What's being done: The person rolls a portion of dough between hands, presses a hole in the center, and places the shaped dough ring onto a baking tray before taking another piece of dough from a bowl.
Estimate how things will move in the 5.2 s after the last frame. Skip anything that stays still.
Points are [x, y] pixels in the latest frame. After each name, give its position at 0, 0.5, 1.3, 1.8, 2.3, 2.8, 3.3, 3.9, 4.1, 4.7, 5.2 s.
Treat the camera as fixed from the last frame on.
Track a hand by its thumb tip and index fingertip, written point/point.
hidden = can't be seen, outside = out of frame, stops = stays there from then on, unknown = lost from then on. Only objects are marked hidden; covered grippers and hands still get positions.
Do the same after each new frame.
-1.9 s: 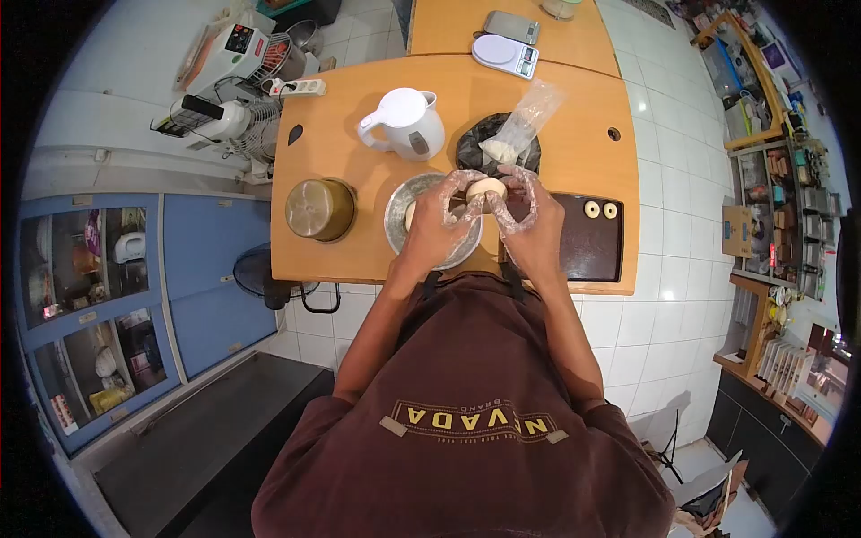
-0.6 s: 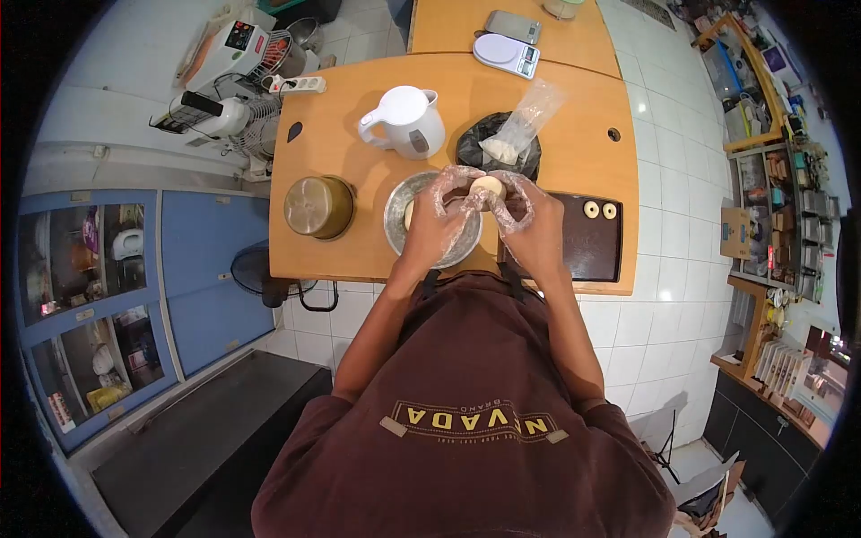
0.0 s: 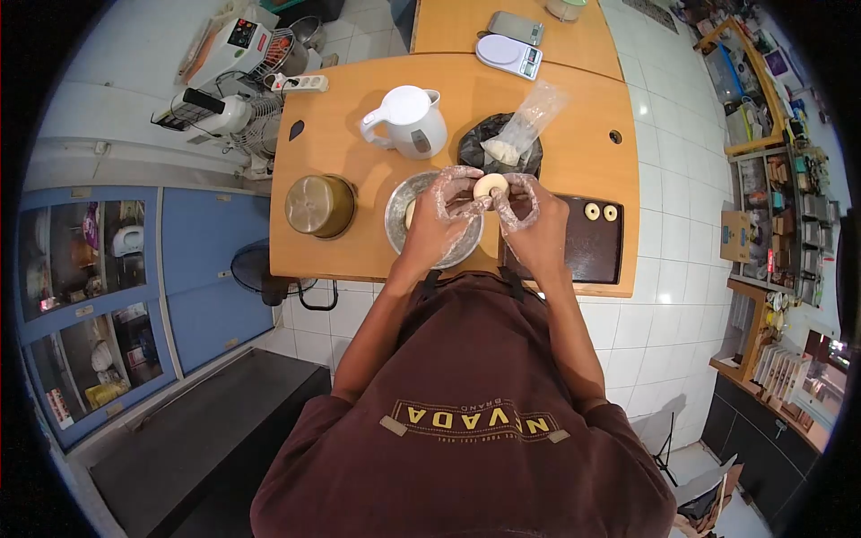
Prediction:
left hand: [484, 205]/[481, 177] [479, 205]/[485, 174] [478, 206]/[482, 175] [470, 197]/[473, 171] [466, 193]/[472, 175] [474, 195]/[475, 172] [474, 200]/[470, 170] [480, 203]/[475, 173] [482, 205]/[478, 175] [477, 197]/[477, 168] [479, 204]/[480, 182]
right hand: [498, 198]/[504, 179] [501, 194]/[506, 175] [497, 199]/[504, 176] [491, 195]/[492, 178] [488, 199]/[484, 181] [492, 197]/[491, 173] [489, 198]/[489, 178] [484, 203]/[488, 184] [492, 196]/[496, 178] [491, 198]/[494, 180] [498, 193]/[496, 170]

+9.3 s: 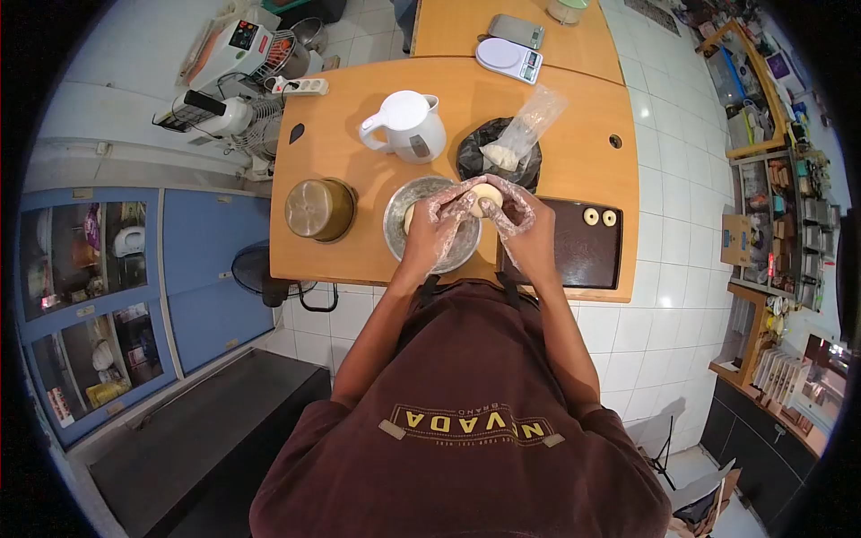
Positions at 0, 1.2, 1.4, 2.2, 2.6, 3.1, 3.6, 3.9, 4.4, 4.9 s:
left hand: [465, 205]/[471, 187] [463, 215]/[473, 186] [461, 210]/[471, 181] [460, 205]/[473, 186] [470, 201]/[473, 177] [478, 206]/[479, 177] [477, 207]/[473, 173] [479, 206]/[477, 175] [477, 203]/[480, 180] [468, 192]/[470, 169]

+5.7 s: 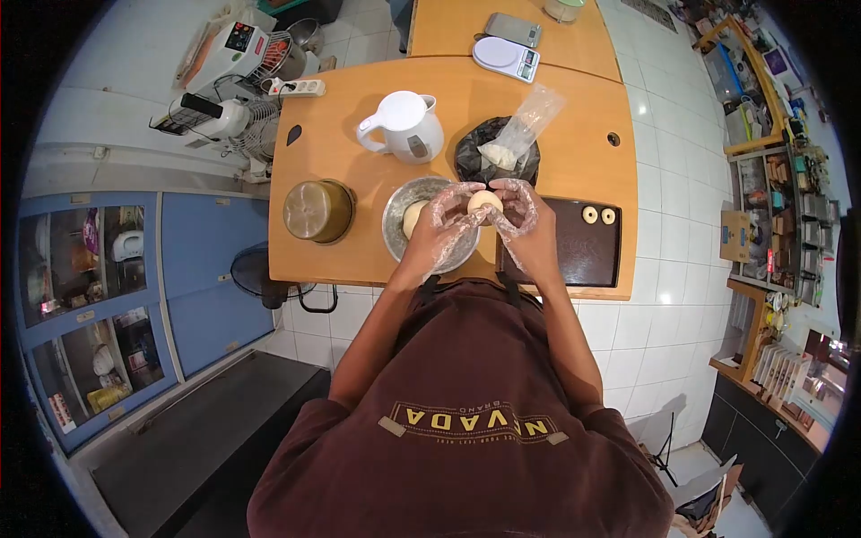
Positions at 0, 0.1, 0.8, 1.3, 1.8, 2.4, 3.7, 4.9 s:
pale dough ring: [484, 203] [484, 202] [511, 204] [572, 228] [601, 235] [574, 221] hidden hidden
left hand: [480, 216]/[482, 190] [476, 209]/[478, 187] [498, 208]/[500, 186] [563, 230]/[567, 215] [590, 235]/[593, 227] [569, 219]/[569, 214] [581, 222]/[587, 210] [589, 216]/[590, 207]
right hand: [488, 208]/[494, 185] [490, 207]/[495, 185] [528, 206]/[526, 192] [586, 237]/[585, 223] [616, 245]/[615, 234] [582, 225]/[581, 217] [590, 227]/[606, 223] [598, 224]/[607, 222]

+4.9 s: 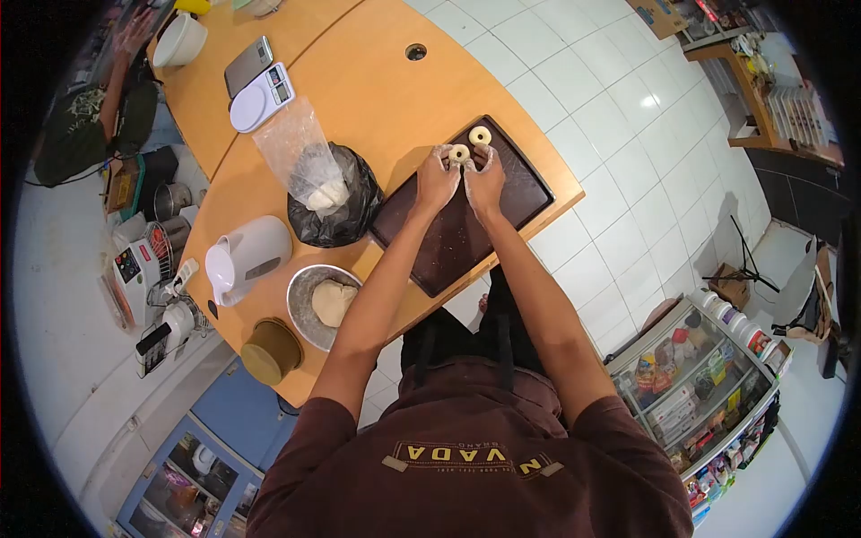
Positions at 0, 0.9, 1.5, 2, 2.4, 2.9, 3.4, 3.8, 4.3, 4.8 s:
left hand: [454, 161]/[449, 148] [457, 161]/[451, 148] [429, 176]/[427, 161] [432, 188]/[425, 171] [439, 180]/[433, 165] [439, 183]/[433, 169] [437, 231]/[428, 219] [426, 244]/[420, 232] [451, 185]/[455, 178] [455, 181]/[461, 177]
right hand: [470, 160]/[480, 146] [476, 156]/[483, 142] [463, 180]/[468, 167] [449, 178]/[452, 162] [457, 175]/[458, 161] [456, 181]/[457, 168] [485, 204]/[480, 192] [480, 163]/[481, 153] stops

